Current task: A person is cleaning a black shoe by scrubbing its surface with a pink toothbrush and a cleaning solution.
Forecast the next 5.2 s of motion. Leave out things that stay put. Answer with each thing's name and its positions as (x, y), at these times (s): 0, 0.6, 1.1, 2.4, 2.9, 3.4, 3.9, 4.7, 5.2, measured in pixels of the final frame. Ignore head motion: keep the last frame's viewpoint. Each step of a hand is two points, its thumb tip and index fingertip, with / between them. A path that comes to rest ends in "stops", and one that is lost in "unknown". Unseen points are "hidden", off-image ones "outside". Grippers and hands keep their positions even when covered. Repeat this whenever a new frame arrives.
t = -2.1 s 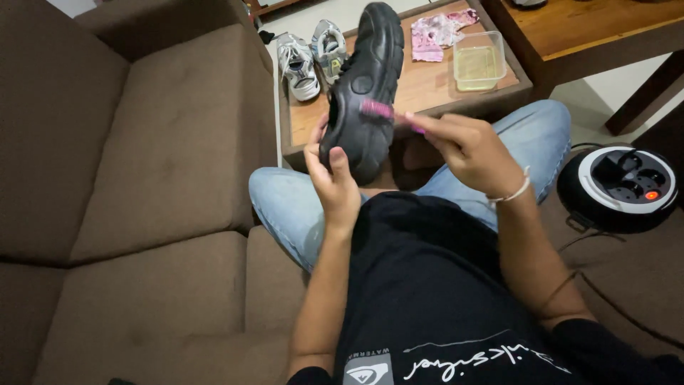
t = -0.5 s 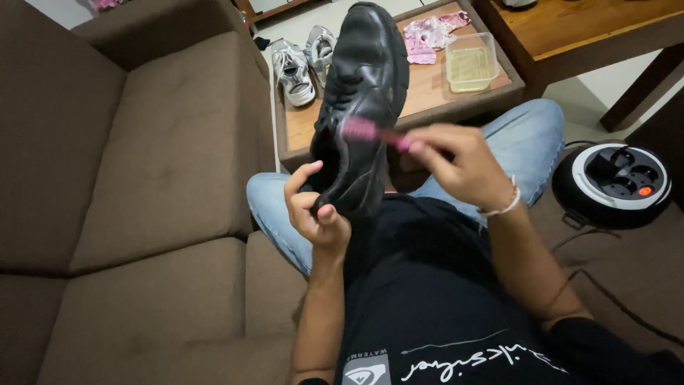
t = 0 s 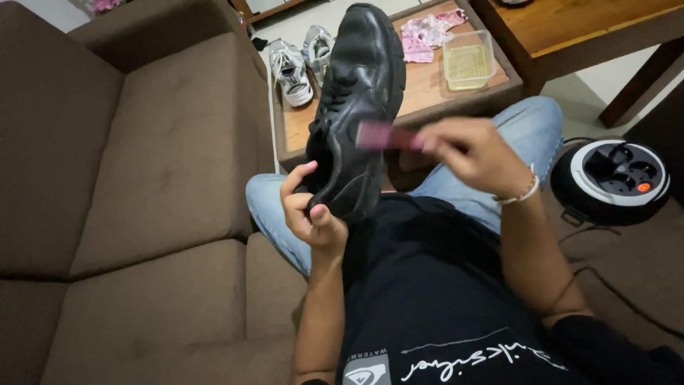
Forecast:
black leather shoe: (355, 112) (362, 115) (367, 114) (356, 141) (328, 158) (368, 140) (368, 126) stops
pink toothbrush: (400, 139) (429, 93) (418, 127) (426, 125) (389, 130) (414, 136) (413, 148) (429, 100) (411, 142)
left hand: (317, 210)/(321, 206) (323, 211)/(326, 207) (321, 209)/(326, 207) (312, 208)/(323, 208) (283, 237)/(291, 228) (316, 206)/(326, 209) (319, 201)/(332, 206) (348, 192)/(334, 187) (341, 181)/(335, 200)
right hand: (422, 144)/(417, 144) (446, 116)/(437, 111) (440, 133)/(432, 134) (447, 136)/(435, 136) (417, 144)/(409, 138) (436, 142)/(430, 142) (434, 150)/(421, 149) (459, 118)/(436, 99) (444, 149)/(418, 146)

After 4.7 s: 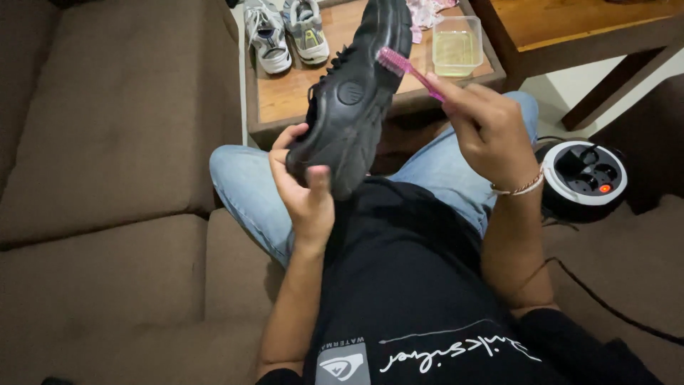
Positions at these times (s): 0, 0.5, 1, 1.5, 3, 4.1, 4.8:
black leather shoe: (353, 94) (356, 98) (362, 102) (367, 97) (416, 120) (359, 94) (402, 108)
pink toothbrush: (419, 77) (395, 121) (426, 95) (427, 72) (473, 7) (404, 119) hidden
left hand: (327, 168)/(311, 163) (319, 157)/(311, 176) (308, 169)/(307, 181) (312, 180)/(306, 187) (348, 172)/(342, 178) (307, 165)/(308, 175) (337, 164)/(332, 171)
right hand: (447, 100)/(427, 76) (428, 131)/(403, 125) (450, 108)/(428, 93) (455, 95)/(433, 72) (470, 96)/(426, 72) (436, 133)/(414, 117) (455, 92)/(408, 70)

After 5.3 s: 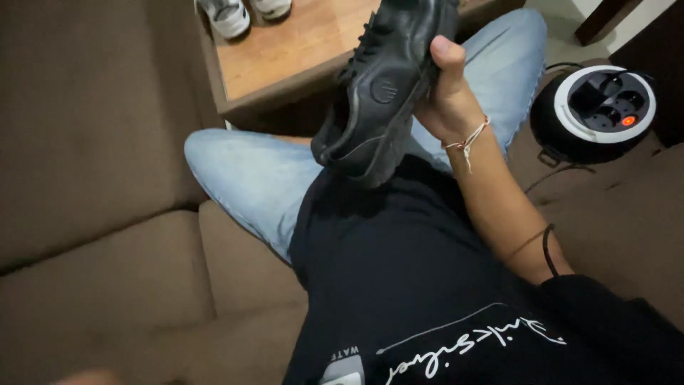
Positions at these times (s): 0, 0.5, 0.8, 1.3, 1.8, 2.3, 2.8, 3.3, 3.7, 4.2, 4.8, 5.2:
black leather shoe: (387, 83) (394, 77) (401, 105) (420, 73) (366, 68) (312, 61) (312, 78) (312, 62) (311, 63) (315, 67) (311, 69) (302, 81)
pink toothbrush: hidden hidden outside outside outside (367, 78) (358, 139) (387, 49) (348, 118) (359, 105) (371, 92) (359, 77)
left hand: (326, 191)/(290, 140) (308, 209)/(285, 178) (315, 182)/(279, 150) (362, 175)/(312, 135) (341, 139)/(303, 125) (291, 156)/(285, 182) (284, 191)/(280, 195) (273, 162)/(276, 180) (272, 159)/(277, 179) (276, 161)/(281, 178) (273, 169)/(279, 182) (278, 191)/(279, 199)
right hand: (436, 40)/(393, 33) (433, 39)/(397, 34) (435, 75)/(405, 64) (487, 33)/(429, 25) (488, 9)/outside (422, 84)/(388, 84) (398, 125)/(368, 132) (420, 69)/(396, 67) (388, 113)/(356, 116) (404, 104)/(371, 103) (411, 90)/(382, 90) (403, 86)/(375, 79)

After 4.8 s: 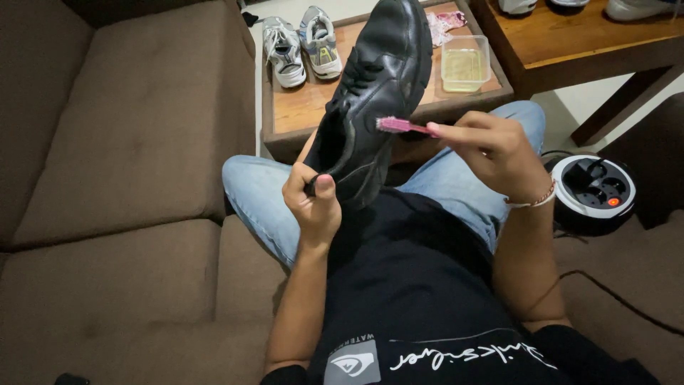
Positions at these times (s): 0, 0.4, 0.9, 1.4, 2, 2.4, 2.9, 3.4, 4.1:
black leather shoe: (372, 105) (376, 103) (392, 110) (378, 110) (379, 102) (378, 109) (372, 112) (373, 112) (379, 116)
pink toothbrush: (417, 128) (411, 114) (474, 66) (452, 107) (418, 143) (412, 116) (426, 119) (432, 127) (437, 132)
left hand: (326, 175)/(322, 192) (341, 179)/(329, 196) (355, 194)/(335, 205) (345, 187)/(323, 206) (336, 179)/(323, 197) (329, 179)/(319, 200) (322, 179)/(312, 198) (319, 177)/(312, 199) (325, 182)/(312, 201)
right hand: (447, 132)/(427, 126) (443, 127)/(424, 117) (500, 92)/(483, 67) (478, 118)/(461, 104) (441, 144)/(423, 138) (448, 130)/(427, 117) (461, 126)/(439, 121) (462, 128)/(439, 124) (468, 123)/(451, 119)

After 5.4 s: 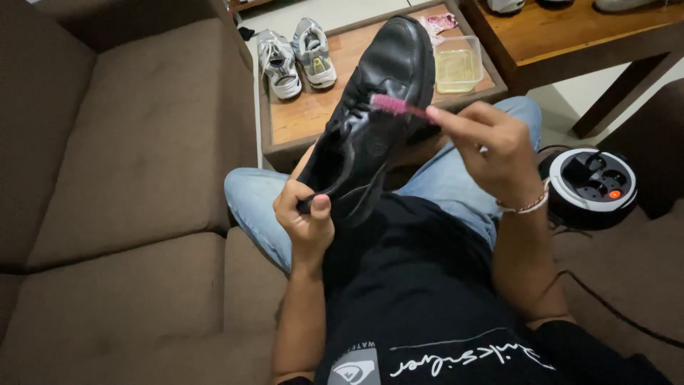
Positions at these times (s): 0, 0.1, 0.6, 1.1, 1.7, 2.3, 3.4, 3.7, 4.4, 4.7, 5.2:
black leather shoe: (369, 122) (370, 123) (364, 115) (355, 119) (336, 130) (351, 118) (381, 123) (386, 123) (367, 119) (352, 115) (346, 118)
pink toothbrush: (413, 110) (407, 138) (417, 110) (438, 93) (469, 78) (465, 62) (424, 95) (443, 66) (444, 80) (425, 91) (406, 125)
left hand: (320, 193)/(315, 206) (323, 195)/(312, 210) (315, 190)/(307, 205) (307, 191)/(303, 207) (290, 192)/(291, 212) (313, 185)/(306, 200) (382, 219)/(336, 229) (382, 220)/(338, 228) (331, 215)/(310, 225) (306, 205)/(301, 218) (296, 197)/(295, 218)
right hand: (449, 124)/(427, 113) (444, 138)/(419, 133) (452, 123)/(432, 110) (469, 109)/(450, 94) (475, 93)/(466, 78) (481, 86)/(475, 69) (464, 109)/(446, 98) (479, 89)/(460, 71) (468, 96)/(450, 84) (463, 108)/(441, 95) (445, 128)/(421, 119)

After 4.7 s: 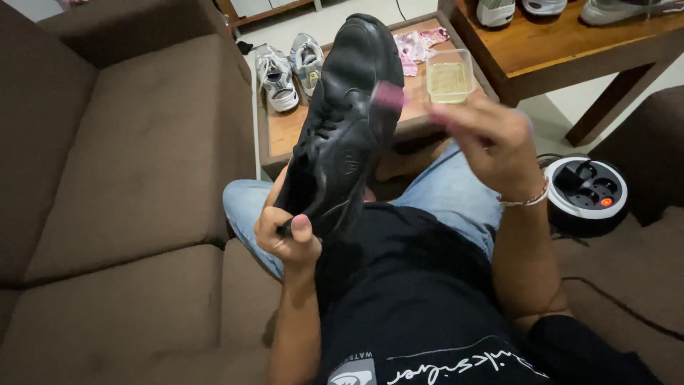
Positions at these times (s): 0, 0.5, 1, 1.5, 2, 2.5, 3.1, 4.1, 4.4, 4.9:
black leather shoe: (344, 128) (339, 132) (349, 138) (336, 137) (334, 137) (344, 147) (342, 144) (328, 130) (332, 134) (337, 138)
pink toothbrush: (415, 105) (398, 137) (366, 194) (370, 166) (429, 91) (409, 135) (417, 126) (357, 186) (356, 174) (360, 185)
left hand: (300, 217)/(296, 229) (290, 209)/(291, 229) (275, 222)/(297, 228) (260, 227)/(293, 229) (256, 221)/(295, 218) (259, 226)/(285, 235) (258, 220)/(288, 227) (253, 214)/(281, 222) (254, 215)/(286, 223) (259, 221)/(289, 228)
right hand: (452, 121)/(430, 109) (436, 140)/(412, 131) (411, 180)/(382, 184) (408, 164)/(377, 164) (456, 112)/(449, 90) (445, 135)/(425, 129) (454, 130)/(432, 123) (398, 175)/(370, 180) (394, 169)/(365, 167) (401, 175)/(375, 180)

